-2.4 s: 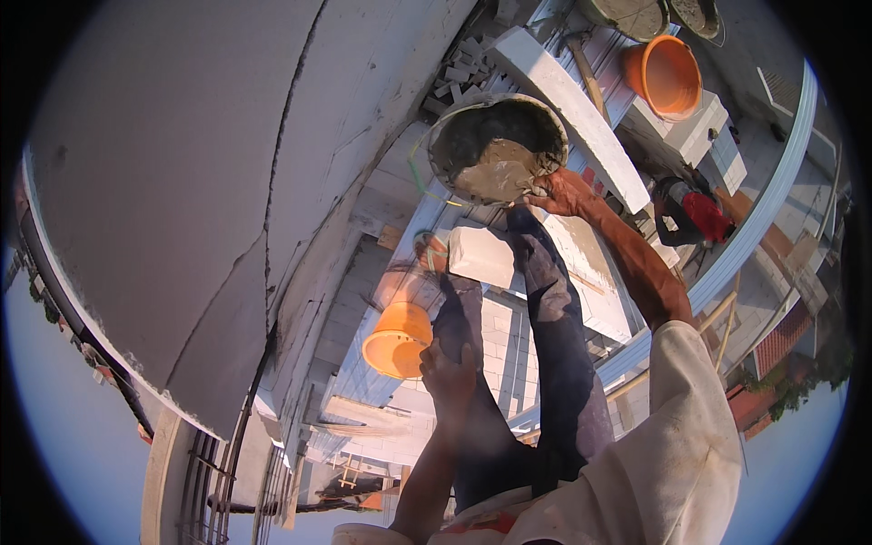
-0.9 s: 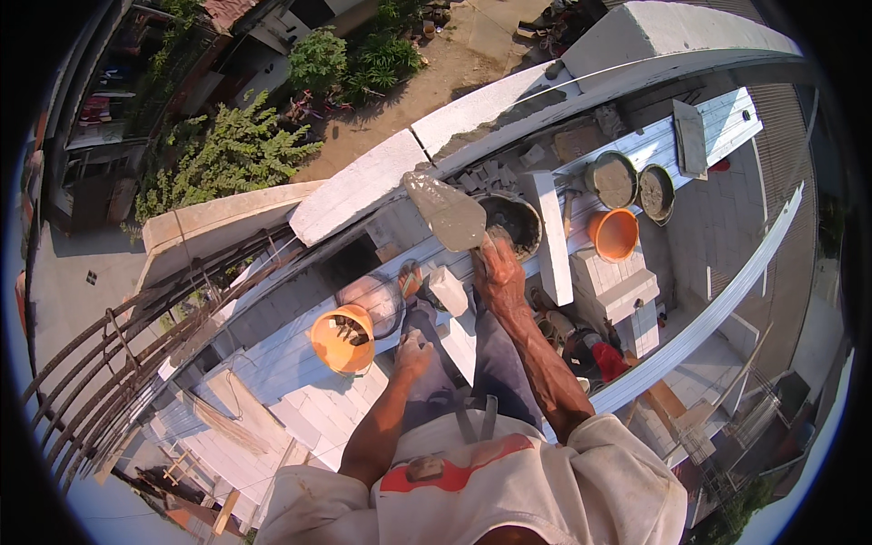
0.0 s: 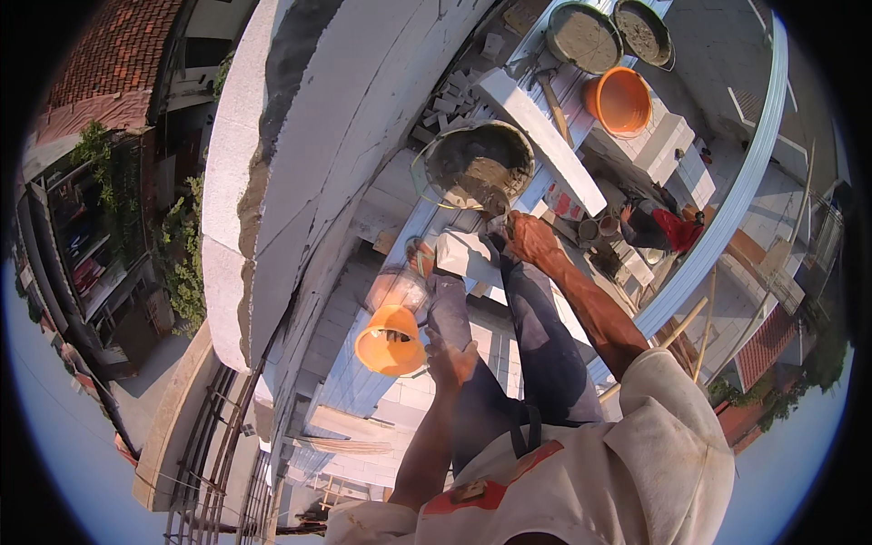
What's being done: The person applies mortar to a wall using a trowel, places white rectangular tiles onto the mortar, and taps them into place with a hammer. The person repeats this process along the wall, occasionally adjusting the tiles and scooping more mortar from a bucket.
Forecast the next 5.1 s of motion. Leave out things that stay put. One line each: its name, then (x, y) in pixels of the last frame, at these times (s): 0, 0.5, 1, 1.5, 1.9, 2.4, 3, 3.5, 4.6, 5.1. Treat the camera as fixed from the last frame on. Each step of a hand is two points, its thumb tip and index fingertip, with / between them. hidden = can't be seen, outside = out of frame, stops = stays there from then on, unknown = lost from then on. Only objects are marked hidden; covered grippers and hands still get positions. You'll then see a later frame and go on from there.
metal trowel with wooden handle: (493, 203) (473, 185) (491, 196) (335, 313) (254, 287) (312, 20) (236, 221) (527, 220) (486, 192) (502, 128)
left hand: (474, 344)/(426, 331) (469, 344)/(426, 335) (468, 339)/(427, 330) (444, 334)/(424, 315) (427, 304)/(404, 287) (418, 312)/(414, 305) (441, 324)/(417, 309) (485, 359)/(435, 344) (475, 344)/(426, 340) (463, 336)/(434, 323)
right hand: (506, 232)/(513, 223) (483, 190)/(491, 194) (517, 211)/(523, 201) (420, 352)/(404, 322) (307, 298)/(292, 279) outside (328, 238)/(319, 212) (531, 249)/(547, 239) (503, 206)/(507, 197) (539, 193)/(563, 177)

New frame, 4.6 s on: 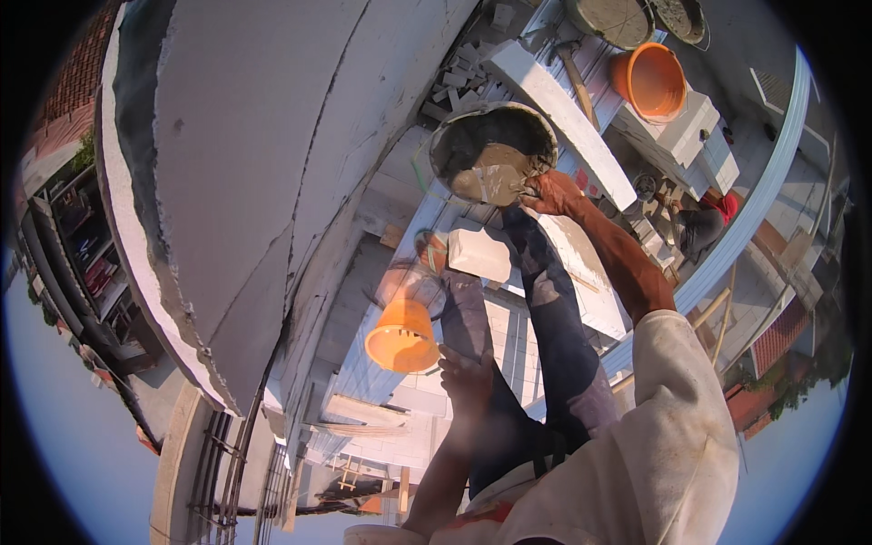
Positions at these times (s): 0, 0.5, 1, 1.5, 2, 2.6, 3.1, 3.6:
metal trowel with wooden handle: (504, 184) (537, 157) hidden hidden (516, 185) stops
large white rectangular block: (563, 120) (563, 120) (563, 120) (563, 120) (563, 120) (540, 91) (645, 180) outside
left hand: (491, 354)/(438, 349) (477, 348)/(446, 332) (479, 333)/(455, 317) (476, 343)/(449, 324) (485, 353)/(439, 332) (477, 349)/(436, 334) (479, 349)/(445, 325) outside
right hand: (524, 200)/(528, 190) (586, 253)/(619, 220) unknown

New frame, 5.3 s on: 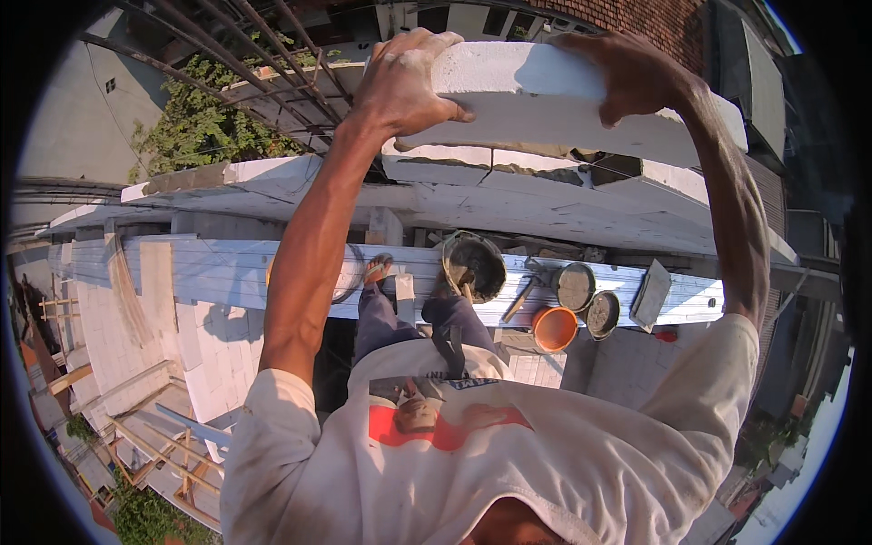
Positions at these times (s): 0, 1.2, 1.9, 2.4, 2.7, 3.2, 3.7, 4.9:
large white rectangular block: (538, 95) (509, 122) (502, 120) (488, 120) (495, 123) (496, 133) (482, 129) (472, 138)
left hand: (454, 112)/(447, 39) (436, 138)/(431, 81) (415, 135)/(416, 78) (421, 136)/(421, 75) (412, 140)/(420, 75) (393, 150)/(411, 83) (416, 148)/(425, 89) (432, 150)/(438, 100)
right hand: (607, 115)/(549, 44) (576, 139)/(521, 83) (542, 129)/(493, 88) (544, 132)/(501, 85) (543, 134)/(496, 83) (529, 150)/(491, 106) (525, 149)/(485, 103) (525, 157)/(494, 108)

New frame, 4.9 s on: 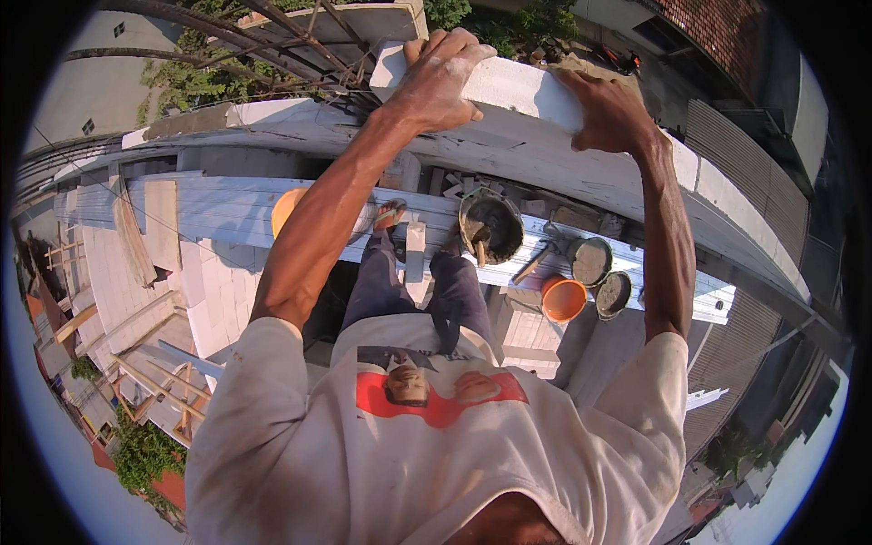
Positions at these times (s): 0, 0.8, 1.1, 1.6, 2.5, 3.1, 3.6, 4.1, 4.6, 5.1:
large white rectangular block: (525, 102) (530, 100) (543, 108) (543, 108) (543, 108) (543, 108) (550, 105) (551, 104) (554, 112) (522, 100)
claw hammer with wooden handle: (535, 259) (535, 259) (535, 259) (535, 259) (534, 260) (546, 311) (723, 228) (723, 213) (705, 209) (709, 211)
left hand: (478, 113)/(494, 56) (473, 110)/(493, 52) (470, 126)/(499, 59) (385, 290)/(397, 252) (380, 256)/(380, 219) (519, 250)/(531, 242) (630, 139)/(634, 111) (627, 138)/(634, 117) (633, 145)/(636, 121) (636, 141)/(634, 105)
right hand: (584, 143)/(560, 79) (578, 143)/(558, 68) (566, 197)/(612, 152) (444, 318)/(444, 336) (516, 273)/(519, 279) (518, 321)/(513, 319) (688, 264)/(713, 250) (697, 247)/(708, 235) (685, 254)/(704, 237) (684, 256)/(702, 240)

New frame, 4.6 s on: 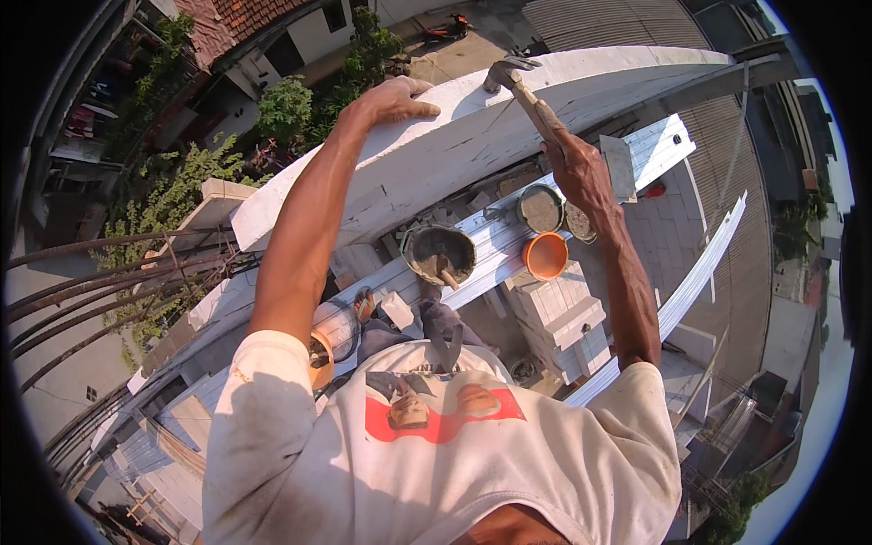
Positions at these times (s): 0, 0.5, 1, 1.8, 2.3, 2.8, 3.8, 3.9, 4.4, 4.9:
large white rectangular block: (375, 147) (344, 163) stops
claw hammer with wooden handle: (526, 98) (521, 100) (436, 144) (364, 146) (346, 168) (367, 159) (462, 120) (460, 118) (468, 207) (437, 297)
left hand: (435, 115)/(429, 92) (428, 113)/(409, 88) (312, 245)/(303, 245) (265, 250)/(254, 250) (269, 257)/(266, 256) (270, 253)/(260, 254) (258, 254)/(240, 258) (259, 253)/(241, 256) (265, 246)/(250, 248) (400, 351)/(381, 354)
right hand: (547, 146)/(549, 118) (538, 152)/(545, 123) (461, 201)/(475, 146) (411, 201)/(390, 150) (420, 205)/(381, 161) (432, 198)/(401, 161) (494, 178)/(491, 133) (498, 174)/(495, 128) (464, 242)/(468, 225) (463, 303)/(464, 302)

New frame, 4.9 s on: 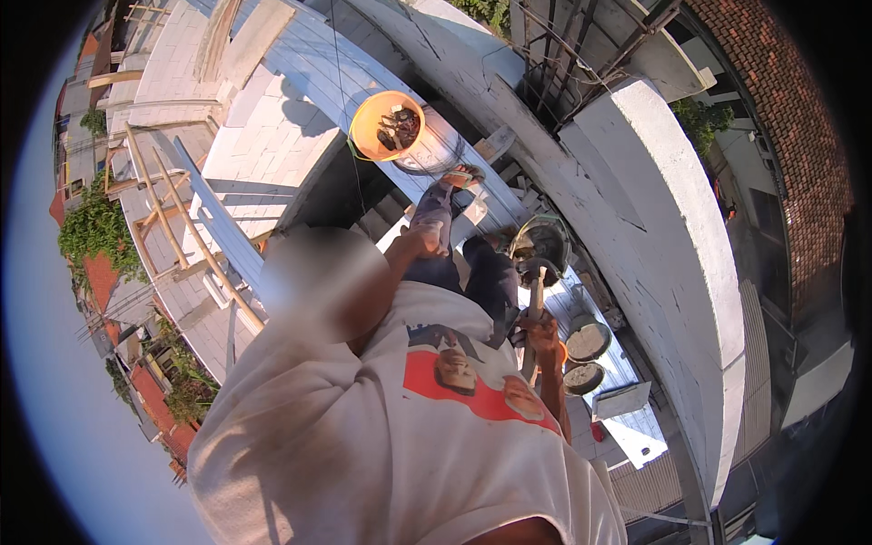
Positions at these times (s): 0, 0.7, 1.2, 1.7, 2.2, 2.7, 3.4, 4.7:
claw hammer with wooden handle: (535, 302) (525, 216) (495, 148) (506, 159) (495, 150) (422, 120) (346, 100) hidden
light orange tool bucket: (387, 127) (387, 127) (389, 126) (359, 97) (383, 100) stops
left hand: (449, 252)/(435, 225) (444, 176)/(430, 177) (393, 143)/(401, 139) (356, 113)/(360, 109) (410, 123)/(413, 126) (429, 119)/(430, 122) (339, 106)/(336, 103) (454, 176)/(449, 169)
right hand: (523, 321)/(522, 320) (522, 233)/(527, 239) (513, 169)/(518, 158) (522, 180)/(528, 173) (505, 169)/(511, 160) (465, 155)/(466, 141) (498, 183)/(495, 171) (491, 232)/(478, 219)

